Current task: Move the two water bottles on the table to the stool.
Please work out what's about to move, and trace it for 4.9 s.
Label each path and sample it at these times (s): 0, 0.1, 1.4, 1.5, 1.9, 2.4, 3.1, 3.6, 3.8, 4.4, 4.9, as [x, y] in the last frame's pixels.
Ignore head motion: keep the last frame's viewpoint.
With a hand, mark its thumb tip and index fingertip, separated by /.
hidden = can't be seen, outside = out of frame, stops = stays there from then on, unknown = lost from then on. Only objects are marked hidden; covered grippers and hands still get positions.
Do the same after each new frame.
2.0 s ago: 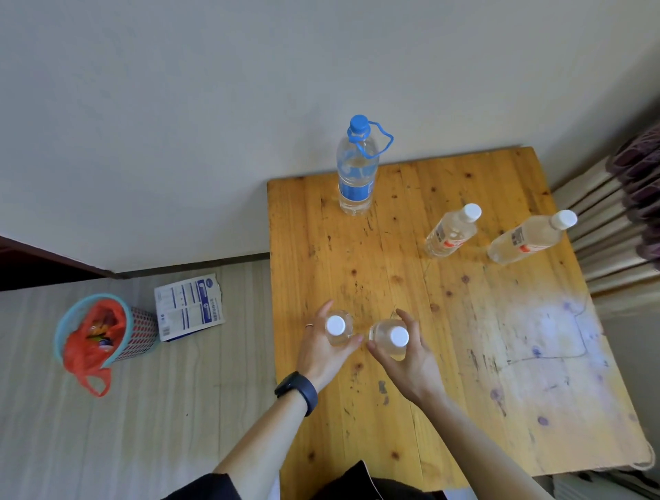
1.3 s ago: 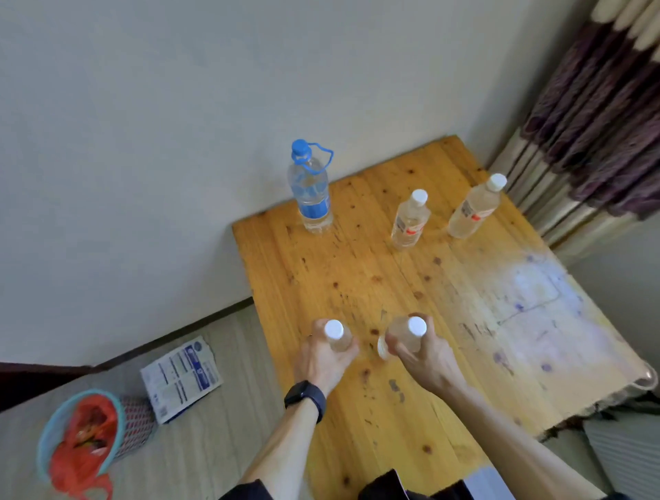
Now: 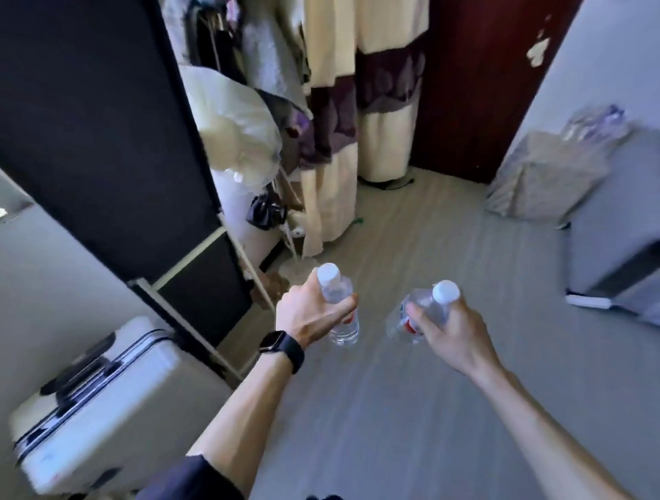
small clear water bottle with white cap and red label: [338, 303] [369, 260] [610, 42] [607, 43] [597, 43] [593, 59] [575, 95] [567, 117] [565, 120] [567, 121] [576, 115]
small clear water bottle with white cap and red label: [423, 311] [457, 273] outside outside outside [642, 67] [610, 97] [586, 121] [584, 126] [586, 120] [592, 113]
left hand: [355, 295]/[329, 289] [386, 252]/[362, 245] [634, 29]/[611, 35] [630, 30]/[608, 35] [617, 34]/[598, 40] [612, 47]/[591, 59] [588, 88]/[567, 95] [577, 116]/[567, 116] [576, 119]/[566, 119] [571, 121]/[566, 120] [580, 115]/[575, 114]
right hand: [406, 307]/[428, 299] [443, 264]/[461, 259] outside outside outside [641, 53]/[640, 70] [606, 92]/[611, 98] [582, 119]/[587, 123] [579, 123]/[586, 127] [584, 120]/[587, 121] [592, 111]/[594, 113]

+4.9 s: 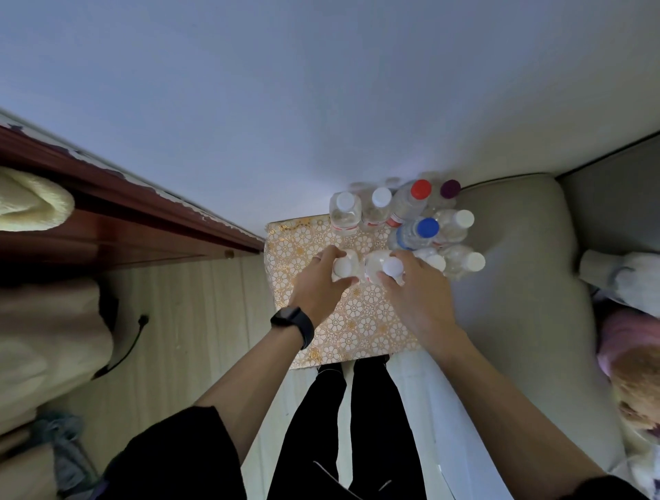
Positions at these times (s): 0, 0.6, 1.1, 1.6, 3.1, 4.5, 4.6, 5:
small clear water bottle with white cap and red label: [346, 266] [351, 239] [354, 239] [355, 244] hidden hidden hidden hidden
small clear water bottle with white cap and red label: [384, 267] [380, 235] [380, 234] [400, 243] hidden hidden hidden hidden
left hand: [357, 277]/[343, 258] [370, 257]/[337, 227] [368, 251]/[341, 230] [350, 245]/[333, 205] unknown
right hand: [381, 271]/[392, 255] [380, 244]/[391, 220] [383, 237]/[392, 219] [420, 261]/[416, 224] unknown

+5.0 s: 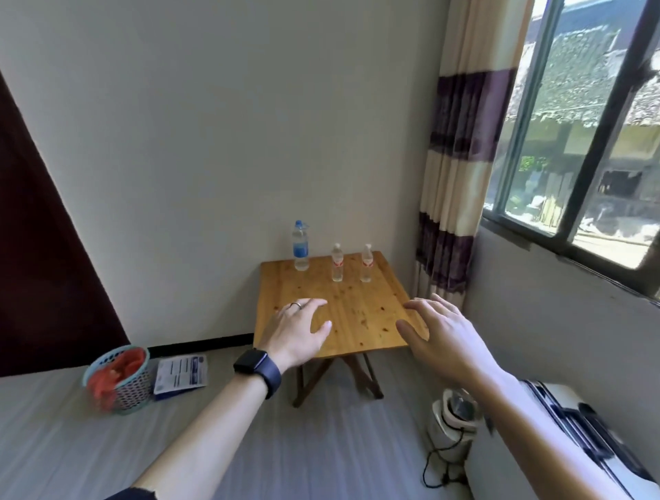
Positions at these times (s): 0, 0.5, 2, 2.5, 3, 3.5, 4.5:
small clear water bottle with white cap and red label: [337, 263] [337, 263] [338, 259] [337, 282] [339, 287] [337, 292] outside
small clear water bottle with white cap and red label: [366, 264] [366, 264] [367, 261] [357, 279] [356, 287] [360, 291] outside
left hand: [329, 322]/[325, 303] [330, 260]/[326, 253] [342, 248]/[340, 247] [342, 268]/[339, 267] [346, 274]/[336, 265] [344, 282]/[338, 275] outside
right hand: [399, 321]/[403, 302] [380, 249]/[383, 245] [363, 250]/[369, 251] [355, 265]/[359, 265] [348, 276]/[356, 269] [352, 281]/[360, 275] outside

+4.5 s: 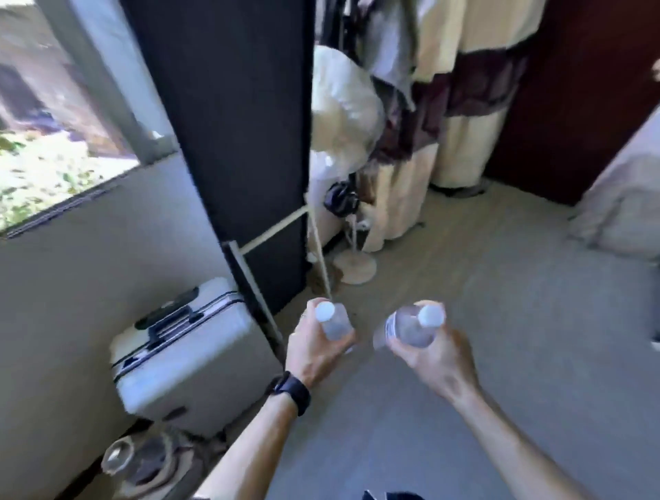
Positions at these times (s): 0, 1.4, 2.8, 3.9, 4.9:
small clear water bottle with white cap and red label: [335, 325] outside outside outside outside
small clear water bottle with white cap and red label: [408, 327] outside outside outside outside
left hand: [353, 333]/[331, 314] outside outside outside outside
right hand: [386, 336]/[410, 323] outside outside outside outside

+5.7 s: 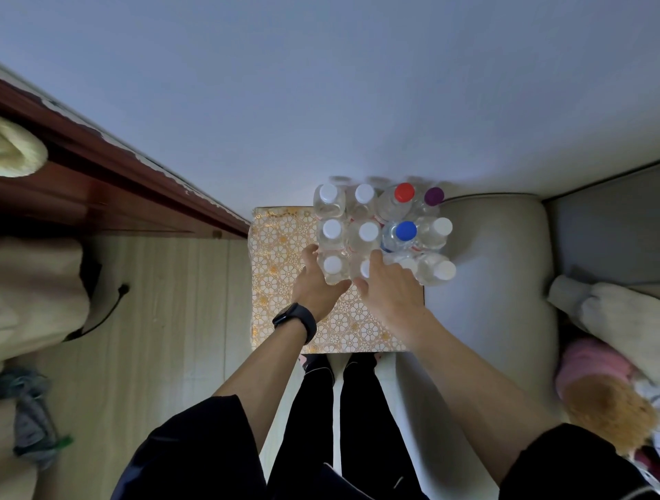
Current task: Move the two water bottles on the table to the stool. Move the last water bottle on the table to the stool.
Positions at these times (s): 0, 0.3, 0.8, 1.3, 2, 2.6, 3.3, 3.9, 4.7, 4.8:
small clear water bottle with white cap and red label: [333, 266] [333, 267] [332, 270] [342, 304] [342, 304] hidden hidden hidden hidden hidden
small clear water bottle with white cap and red label: [364, 268] [361, 269] [368, 272] [367, 326] hidden hidden hidden hidden hidden hidden
left hand: [351, 280]/[319, 249] [348, 280]/[322, 248] [337, 297]/[316, 253] [298, 325]/[286, 271] outside unknown
right hand: [359, 272]/[376, 254] [369, 278]/[371, 257] [370, 300]/[387, 254] [393, 362]/[390, 300] outside unknown

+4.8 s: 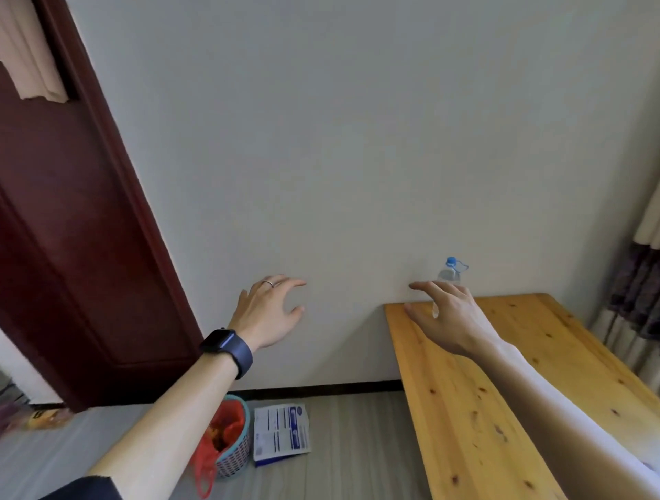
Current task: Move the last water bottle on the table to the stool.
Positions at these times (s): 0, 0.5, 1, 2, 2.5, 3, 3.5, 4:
large water bottle with blue cap, handle and label: [447, 285] [447, 285] [447, 285] [449, 284] [452, 284] [470, 305] [475, 395] outside
left hand: [300, 305]/[303, 281] [329, 250]/[332, 238] [387, 257]/[393, 251] [456, 264]/[460, 264] [464, 264]/[463, 265] [486, 275]/[490, 286] [506, 358]/[521, 377] outside
right hand: [407, 302]/[411, 280] [386, 257]/[391, 248] [425, 282]/[435, 280] [431, 286]/[458, 295] [436, 289]/[459, 294] [442, 306]/[471, 318] [433, 381]/[459, 409] outside

